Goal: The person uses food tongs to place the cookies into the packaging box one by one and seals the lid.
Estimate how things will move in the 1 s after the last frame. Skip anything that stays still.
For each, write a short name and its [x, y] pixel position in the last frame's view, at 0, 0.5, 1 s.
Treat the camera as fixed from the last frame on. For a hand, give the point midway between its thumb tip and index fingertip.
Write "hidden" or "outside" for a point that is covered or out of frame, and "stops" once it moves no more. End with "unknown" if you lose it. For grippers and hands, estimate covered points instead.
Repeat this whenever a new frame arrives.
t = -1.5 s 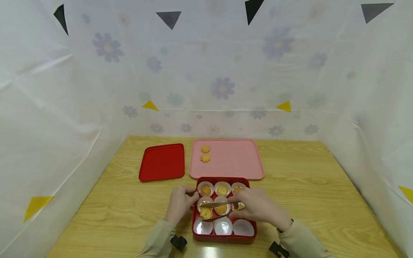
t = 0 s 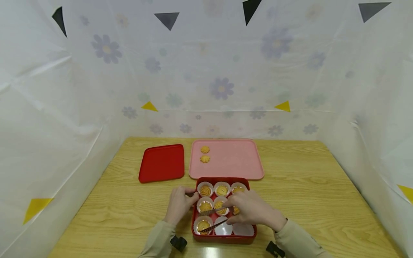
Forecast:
brown food tongs: [219, 217] [229, 185] [226, 159]
right hand: [228, 219] [237, 190] [234, 167]

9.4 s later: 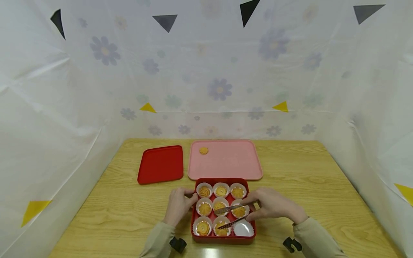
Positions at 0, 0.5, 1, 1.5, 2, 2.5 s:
brown food tongs: [236, 215] [237, 192] [238, 183] [234, 171] [229, 160] [226, 154]
right hand: [243, 213] [243, 197] [242, 188] [238, 178] [232, 167] [231, 162]

